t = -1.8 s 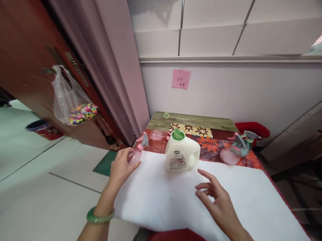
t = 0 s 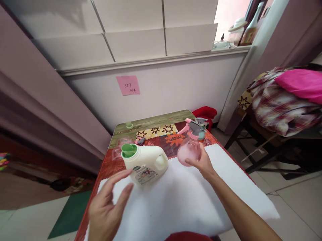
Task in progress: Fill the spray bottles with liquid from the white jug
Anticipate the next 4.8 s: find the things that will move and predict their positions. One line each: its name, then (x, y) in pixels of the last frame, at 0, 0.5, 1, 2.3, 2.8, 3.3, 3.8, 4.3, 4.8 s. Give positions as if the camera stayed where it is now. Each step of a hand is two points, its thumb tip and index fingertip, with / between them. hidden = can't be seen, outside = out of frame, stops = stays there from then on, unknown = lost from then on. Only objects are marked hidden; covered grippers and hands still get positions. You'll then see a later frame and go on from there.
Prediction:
pink translucent spray bottle: (189, 152) (187, 213) (173, 216) (171, 165) (154, 148) (149, 144) (144, 143) (144, 142) (142, 143)
grey and pink spray head with tube: (194, 128) (167, 175) (145, 206) outside (36, 207) (29, 215) (41, 213) (46, 210) (49, 209)
right hand: (186, 159)/(191, 144) (201, 186)/(168, 203) (184, 223)/(170, 191) (172, 181)/(177, 151) (157, 158)/(161, 133) (154, 154)/(153, 128) (152, 153)/(145, 128) (153, 151)/(146, 126) (151, 151)/(139, 126)

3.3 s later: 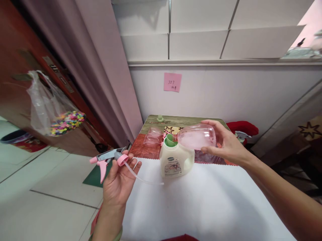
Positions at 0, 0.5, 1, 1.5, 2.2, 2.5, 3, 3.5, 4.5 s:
pink translucent spray bottle: (197, 138) (195, 136) (194, 135) (193, 134) (187, 128) (181, 124) (180, 124) (180, 124) (201, 131)
grey and pink spray head with tube: (109, 157) (114, 159) (117, 159) (118, 159) (121, 159) (123, 159) (126, 159) (126, 159) (123, 153)
left hand: (116, 160)/(124, 152) (122, 161)/(127, 157) (122, 160)/(127, 161) (122, 161)/(127, 162) (125, 161)/(130, 162) (127, 161)/(134, 161) (129, 162)/(135, 161) (131, 162)/(135, 162) (128, 153)/(131, 153)
right hand: (201, 149)/(201, 124) (201, 147)/(198, 122) (201, 146)/(198, 120) (201, 145)/(194, 118) (197, 138)/(182, 111) (189, 132)/(171, 111) (187, 132)/(166, 112) (187, 133)/(167, 112) (207, 142)/(207, 118)

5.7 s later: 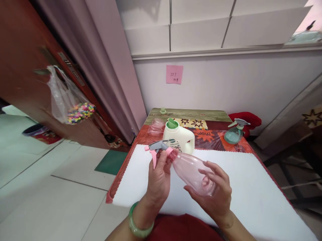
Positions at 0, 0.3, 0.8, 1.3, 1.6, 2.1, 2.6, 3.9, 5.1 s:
pink translucent spray bottle: (194, 173) (191, 184) (189, 193) (183, 189) (186, 193) (185, 194) (178, 192) (138, 151) (153, 136)
grey and pink spray head with tube: (159, 147) (158, 155) (162, 164) (156, 161) (159, 163) (158, 164) (161, 158) (156, 143) (164, 138)
left hand: (166, 151)/(169, 149) (168, 161)/(170, 157) (170, 171)/(177, 168) (164, 168)/(169, 164) (165, 171)/(170, 167) (168, 170)/(171, 167) (181, 199)/(176, 177) (143, 154)/(145, 144) (152, 142)/(151, 132)
right hand: (189, 183)/(206, 171) (186, 189)/(203, 182) (202, 188)/(183, 187) (176, 210)/(195, 178) (199, 185)/(176, 201) (180, 210)/(190, 180) (176, 211)/(178, 181) (186, 192)/(188, 191) (186, 192)/(187, 190)

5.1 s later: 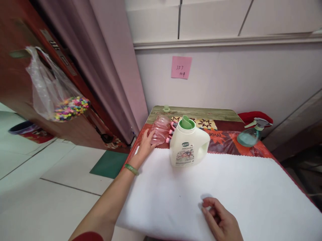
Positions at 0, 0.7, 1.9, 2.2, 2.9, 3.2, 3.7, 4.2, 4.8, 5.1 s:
pink translucent spray bottle: (157, 137) (160, 131) (172, 146) (160, 139) (161, 135) stops
green translucent spray bottle: (249, 137) (249, 137) (241, 218) (265, 227) (234, 212) (217, 227) (208, 213) (204, 206) (203, 210) (203, 209)
grey and pale green spray head with tube: (261, 123) (261, 123) (254, 160) (282, 171) (233, 160) (197, 162) (201, 169) (196, 173) (201, 177) (208, 181)
left hand: (157, 143)/(155, 131) (161, 136)/(155, 122) (192, 158)/(197, 154) (164, 148)/(147, 133) (162, 141)/(155, 133) (197, 181)/(213, 175) (202, 187)/(211, 173) (204, 186)/(205, 177) (201, 191)/(211, 182) (208, 195)/(207, 179)
right hand: (204, 209)/(204, 205) (237, 166)/(242, 162) outside/(224, 185) outside/(249, 201) (261, 210)/(221, 200) (229, 198)/(193, 212) (221, 193)/(191, 218) (221, 237)/(203, 197) (223, 205)/(193, 220) outside/(216, 197)

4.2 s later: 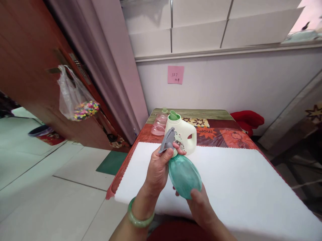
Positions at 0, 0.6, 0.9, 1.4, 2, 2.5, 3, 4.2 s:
green translucent spray bottle: (185, 177) (184, 180) (183, 178) (184, 177) (211, 133) (193, 116) (193, 111) (189, 103)
grey and pale green spray head with tube: (169, 140) (170, 141) (172, 141) (131, 130) (143, 148) (144, 146) (146, 145) (147, 146)
left hand: (173, 147)/(177, 146) (169, 148)/(179, 147) (172, 148)/(176, 144) (128, 136)/(139, 129) (143, 151)/(145, 148) (144, 151)/(146, 148) (146, 151)/(148, 148) (147, 151)/(149, 148)
right hand: (189, 187)/(184, 171) (196, 172)/(174, 183) (181, 198)/(193, 169) (181, 194)/(193, 169) (207, 145)/(221, 126) (197, 126)/(200, 109) (201, 120)/(197, 104) (200, 113)/(188, 94)

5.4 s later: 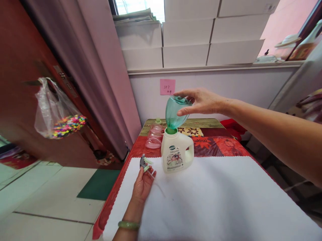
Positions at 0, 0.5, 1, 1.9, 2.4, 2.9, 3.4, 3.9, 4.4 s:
green translucent spray bottle: (177, 111) (179, 111) (181, 111) (217, 113) (209, 193) (204, 197) (203, 203) (203, 203) (200, 203)
grey and pale green spray head with tube: (144, 163) (145, 162) (144, 162) (138, 161) (139, 151) (173, 160) (172, 163) (173, 164) (175, 164)
left hand: (143, 168)/(146, 164) (144, 168)/(146, 164) (144, 167)/(146, 164) (138, 167)/(141, 163) (139, 158)/(145, 155) (174, 165)/(177, 163) (173, 168)/(178, 167) (175, 170)/(178, 170) (178, 174)/(180, 171)
right hand: (178, 115)/(172, 97) (180, 114)/(176, 97) (182, 113)/(179, 97) (226, 114)/(219, 108) (218, 209)/(219, 180) (201, 216)/(222, 199) (202, 218)/(217, 218) (207, 214)/(207, 219) (213, 188)/(187, 204)

